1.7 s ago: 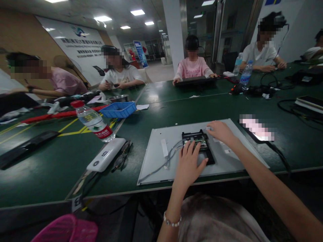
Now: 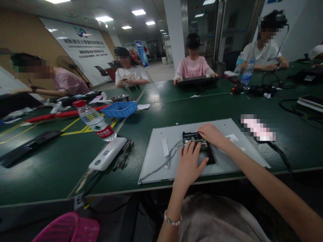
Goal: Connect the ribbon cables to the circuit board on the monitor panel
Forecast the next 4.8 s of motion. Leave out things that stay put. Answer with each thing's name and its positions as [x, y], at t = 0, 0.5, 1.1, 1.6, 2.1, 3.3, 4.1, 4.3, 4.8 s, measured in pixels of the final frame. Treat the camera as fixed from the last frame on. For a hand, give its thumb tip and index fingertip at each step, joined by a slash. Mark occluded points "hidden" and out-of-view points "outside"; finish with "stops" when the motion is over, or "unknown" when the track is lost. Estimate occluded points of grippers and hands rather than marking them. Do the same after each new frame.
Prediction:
long white tape strip: [165, 147] [165, 147] [165, 147] [165, 147] [165, 147] [165, 147] [166, 147] [171, 151] [173, 152]
short white tape strip: hidden hidden [216, 140] [210, 144] stops
left hand: [206, 159]/[202, 144] [206, 159]/[203, 144] [206, 159]/[202, 144] [207, 158]/[203, 143] [215, 157]/[212, 143] [197, 149]/[196, 138] [163, 139]/[165, 139] [167, 143]/[169, 143] [172, 155]/[174, 150]
right hand: [200, 132]/[197, 134] [209, 132]/[204, 130] [219, 140]/[216, 139] [212, 144]/[209, 143] [215, 142]/[212, 142] [216, 142]/[213, 142] stops

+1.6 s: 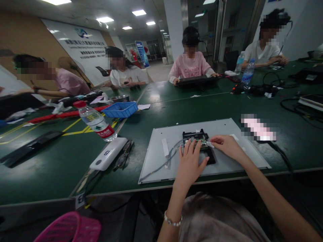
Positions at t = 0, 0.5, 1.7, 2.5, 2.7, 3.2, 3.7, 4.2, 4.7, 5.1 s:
long white tape strip: [165, 147] [165, 147] [165, 147] [165, 147] [170, 151] [172, 152] [172, 150] [172, 148] [165, 145] [165, 143]
left hand: [207, 158]/[203, 143] [215, 157]/[212, 143] [197, 149]/[196, 138] [163, 139]/[165, 139] [167, 143]/[169, 143] [172, 155]/[174, 150] [175, 156]/[173, 148] [171, 159]/[174, 157] [164, 154]/[167, 154] [171, 150]/[170, 145]

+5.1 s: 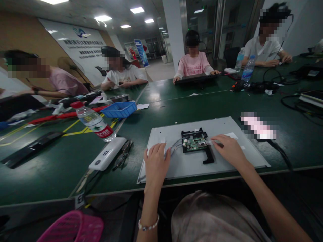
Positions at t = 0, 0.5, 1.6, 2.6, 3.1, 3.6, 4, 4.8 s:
left hand: [169, 150]/[168, 145] [201, 154]/[200, 143] [200, 156]/[200, 144] [183, 149]/[180, 138] [165, 150]/[159, 139] [192, 150]/[188, 137] [197, 154]/[193, 142] [197, 155]/[193, 143]
right hand: [215, 144]/[210, 141] [216, 142]/[210, 140] [197, 130]/[198, 132] [212, 131]/[208, 130] [212, 131]/[208, 130] [211, 130]/[208, 130] [205, 125]/[202, 126] [191, 132]/[189, 132]

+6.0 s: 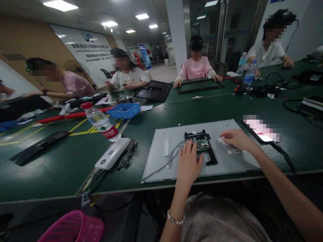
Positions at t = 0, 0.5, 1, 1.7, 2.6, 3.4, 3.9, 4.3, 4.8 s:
long white tape strip: [166, 147] [166, 147] [166, 147] [168, 144] [175, 154] [175, 153] [174, 149] [171, 145] [170, 147]
short white tape strip: [223, 141] [212, 144] [212, 144] [213, 145] [213, 145] [212, 144] [214, 143] [221, 141] hidden
left hand: [201, 155]/[197, 144] [207, 154]/[206, 143] [216, 154]/[215, 147] [166, 143]/[169, 136] [171, 148]/[172, 141] [177, 156]/[176, 147] [174, 161]/[178, 158] [167, 154]/[171, 153] [190, 152]/[190, 143]
right hand: [224, 139]/[220, 138] [214, 144]/[213, 143] [215, 145]/[212, 145] [219, 143]/[215, 144] [217, 144]/[212, 145] [217, 150]/[211, 143] [220, 145]/[216, 145] [228, 145]/[222, 143] [202, 134]/[199, 132]

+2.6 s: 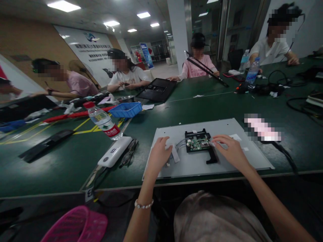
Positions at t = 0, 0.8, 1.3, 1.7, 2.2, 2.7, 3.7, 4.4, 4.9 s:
long white tape strip: [175, 153] [175, 152] [174, 148] [171, 144] stops
short white tape strip: [212, 144] [212, 143] [213, 142] [221, 140] hidden hidden [221, 141] stops
left hand: [171, 146]/[172, 140] [176, 155]/[176, 146] [173, 160]/[178, 157] [167, 153]/[171, 152] [190, 151]/[190, 142] [200, 154]/[198, 143] [199, 154]/[199, 142] [208, 154]/[205, 143] [207, 154]/[205, 142]
right hand: [216, 143]/[212, 144] [216, 149]/[211, 142] [220, 143]/[216, 144] [228, 144]/[222, 142] [202, 133]/[199, 131] [200, 127]/[197, 129] [217, 135]/[215, 135] [208, 127]/[206, 128] [193, 130]/[193, 132]

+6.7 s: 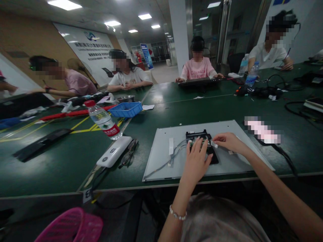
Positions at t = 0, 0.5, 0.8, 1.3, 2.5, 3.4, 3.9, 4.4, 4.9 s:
long white tape strip: [171, 146] [171, 146] [171, 146] hidden [176, 152] [175, 151] [176, 144] stops
short white tape strip: [215, 144] [213, 143] [214, 144] [214, 143] [214, 144] [213, 143] [221, 140] stops
left hand: [211, 155]/[209, 142] [215, 155]/[215, 146] [215, 155]/[215, 146] [179, 139]/[179, 132] [173, 149]/[176, 144] [178, 160]/[178, 154] [176, 156]/[177, 150] [170, 154]/[173, 149] [175, 151]/[176, 144]
right hand: [215, 142]/[212, 143] [216, 145]/[212, 143] [220, 147]/[215, 146] [222, 146]/[218, 145] [222, 148]/[217, 148] [215, 144]/[213, 144] [223, 140]/[221, 140] [224, 140]/[222, 138] [225, 139]/[222, 137]

